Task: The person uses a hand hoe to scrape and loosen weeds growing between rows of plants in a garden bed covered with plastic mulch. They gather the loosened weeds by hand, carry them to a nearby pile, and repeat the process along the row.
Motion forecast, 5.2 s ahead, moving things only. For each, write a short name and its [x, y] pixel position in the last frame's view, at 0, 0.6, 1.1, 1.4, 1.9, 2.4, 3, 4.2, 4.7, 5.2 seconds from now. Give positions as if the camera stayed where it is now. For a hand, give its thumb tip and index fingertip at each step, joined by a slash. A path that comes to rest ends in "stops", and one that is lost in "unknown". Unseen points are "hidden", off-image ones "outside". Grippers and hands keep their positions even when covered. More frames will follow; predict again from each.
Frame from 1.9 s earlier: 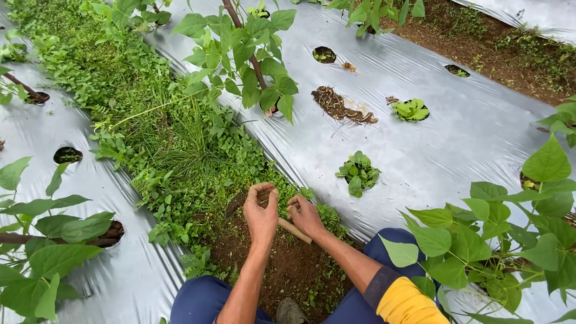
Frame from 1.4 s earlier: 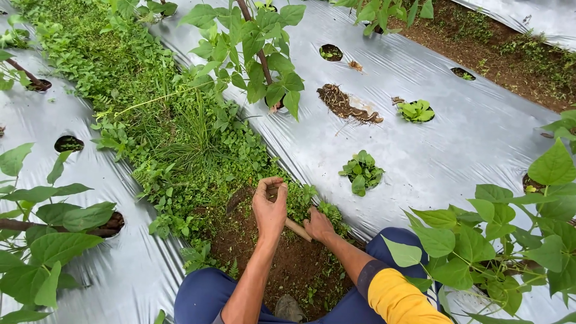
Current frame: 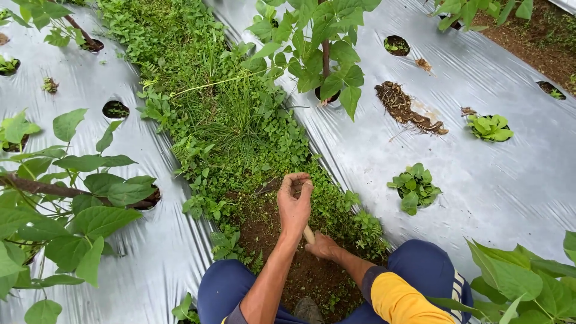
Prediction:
curved hand hoe with wooden handle: [304, 229] [318, 178] [334, 189] [311, 204] [321, 205] [329, 203] [367, 201] [451, 224] [414, 225] [390, 223]
left hand: [307, 184]/[306, 178] [227, 177]/[223, 172] [294, 152]/[274, 123] [266, 163]/[262, 157] [284, 184]/[278, 177] [282, 183]/[278, 176] [283, 198]/[286, 189] [344, 214]/[328, 190] [304, 198]/[316, 178] [296, 222]/[297, 216]
right hand: [303, 247]/[314, 235] [319, 221]/[325, 212] [335, 234]/[343, 224] [322, 238]/[325, 227] [329, 230]/[332, 228] [335, 229]/[338, 229] [350, 219]/[354, 226] [430, 232]/[433, 235] [400, 240]/[402, 245] [380, 240]/[382, 243]

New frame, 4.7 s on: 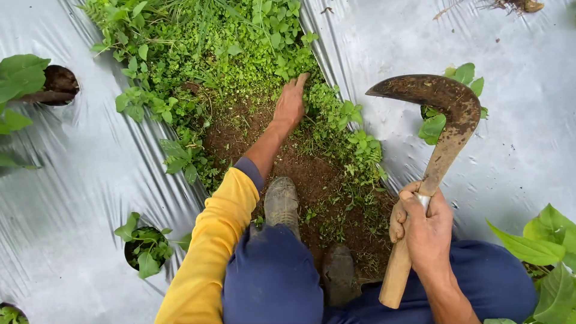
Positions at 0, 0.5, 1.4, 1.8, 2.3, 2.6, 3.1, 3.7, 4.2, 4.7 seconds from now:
curved hand hoe with wooden handle: [432, 178] [401, 171] [372, 169] [371, 167] [371, 161] [364, 156] [329, 133] [296, 148] [279, 142] [274, 151]
small handful of green weeds: hidden [310, 111] [317, 107] [324, 126] [309, 126] [270, 148] [215, 160] [235, 167] hidden hidden
left hand: [288, 103]/[307, 74] [276, 132]/[278, 125] [314, 120]/[312, 108] [328, 133]/[314, 125] [291, 151]/[311, 129] [272, 167]/[265, 144] [222, 182]/[211, 158] [259, 176]/[242, 155] [269, 203]/[249, 181] [265, 200]/[249, 185]
right hand: [404, 193]/[404, 199] [375, 188]/[377, 192] [359, 185]/[359, 185] [360, 184]/[356, 185] [363, 178]/[361, 177] [351, 173]/[347, 170] [313, 141]/[309, 145] [281, 143]/[279, 152] [263, 142]/[261, 150] [256, 154]/[255, 161]

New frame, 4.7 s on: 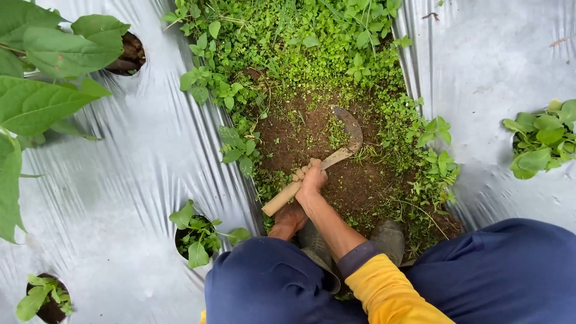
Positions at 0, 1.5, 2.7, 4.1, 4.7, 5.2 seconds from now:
curved hand hoe with wooden handle: [331, 160] [336, 130] [328, 94] [341, 110] [331, 105] [351, 115]
left hand: [306, 206]/[290, 187] [321, 202]/[300, 187] stops
right hand: [311, 161]/[309, 167] [318, 128]/[320, 133] [313, 102]/[312, 105] [335, 125]/[337, 128] [323, 118]/[322, 122] [338, 131]/[342, 136]

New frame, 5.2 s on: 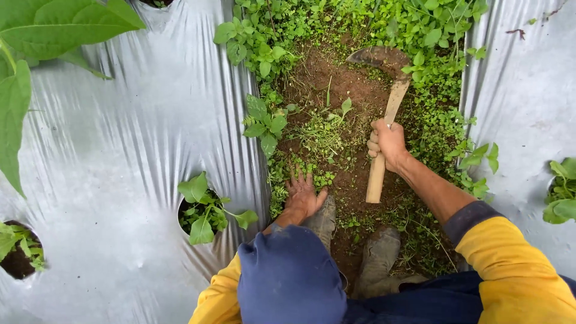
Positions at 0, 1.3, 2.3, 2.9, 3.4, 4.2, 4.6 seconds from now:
curved hand hoe with wooden handle: [392, 112] [466, 139] [475, 145] [388, 110] [375, 90] [347, 97] [349, 107]
clump of thin loosened weeds: [320, 137] [358, 128] [363, 183] [311, 150] [309, 143] stops
left hand: [329, 191]/[309, 176] [373, 175]/[372, 135] [355, 191]/[356, 167] [318, 155]/[302, 138] [322, 156]/[302, 138] [313, 159]/[302, 141] [322, 159]/[305, 140]
right hand: [372, 125]/[376, 132] [466, 166]/[474, 146] [472, 173]/[475, 159] [372, 126]/[364, 136] [359, 97]/[346, 108] [336, 107]/[328, 118] [341, 121]/[338, 134]

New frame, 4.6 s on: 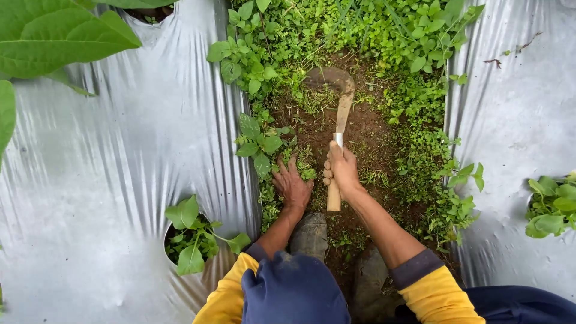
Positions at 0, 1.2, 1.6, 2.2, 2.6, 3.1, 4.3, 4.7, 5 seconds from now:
curved hand hoe with wooden handle: [340, 128] [373, 101] [370, 80] [329, 104] [335, 54] [309, 81] [336, 130] [336, 146] [343, 86]
bunch of leafy cut weeds: hidden hidden hidden [279, 63] [279, 63] [279, 63] [290, 84] [293, 126] [296, 131]
right hand: [333, 142]/[329, 155] [361, 112]/[352, 124] [360, 93]/[351, 105] [329, 114]/[326, 129] [329, 71]/[321, 85] [306, 97]/[302, 111] [340, 146]/[342, 160] [346, 152]/[346, 166] [339, 102]/[336, 118]

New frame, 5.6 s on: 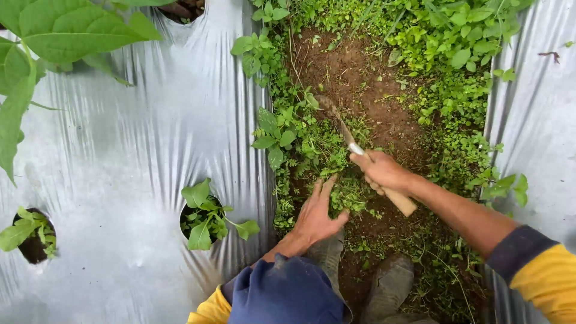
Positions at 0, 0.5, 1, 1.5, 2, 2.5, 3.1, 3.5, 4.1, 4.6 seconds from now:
curved hand hoe with wooden handle: [349, 140] [374, 80] [356, 127] [418, 122] [404, 163] [396, 153] [414, 159] [434, 160] [542, 166] [395, 138]
bunch of leafy cut weeds: [320, 148] [338, 154] [336, 168] [351, 167] [351, 167] [351, 167] [366, 165] [371, 170] [383, 174] [383, 174]
left hand: [349, 216]/[336, 177] [289, 117]/[287, 110] [309, 177]/[310, 172] [319, 196]/[310, 167] [319, 214]/[311, 189] [299, 197]/[298, 189] [350, 186]/[352, 179] [345, 179]/[347, 165] [411, 58]/[418, 55] [302, 149]/[298, 138]
right hand: [355, 154]/[360, 169] [369, 98]/[365, 108] [361, 149]/[361, 156] [410, 139]/[402, 150] [405, 187]/[404, 192] [396, 175]/[396, 179] [412, 182]/[409, 192] [430, 189]/[429, 189] [502, 182]/[494, 184] [369, 140]/[362, 139]

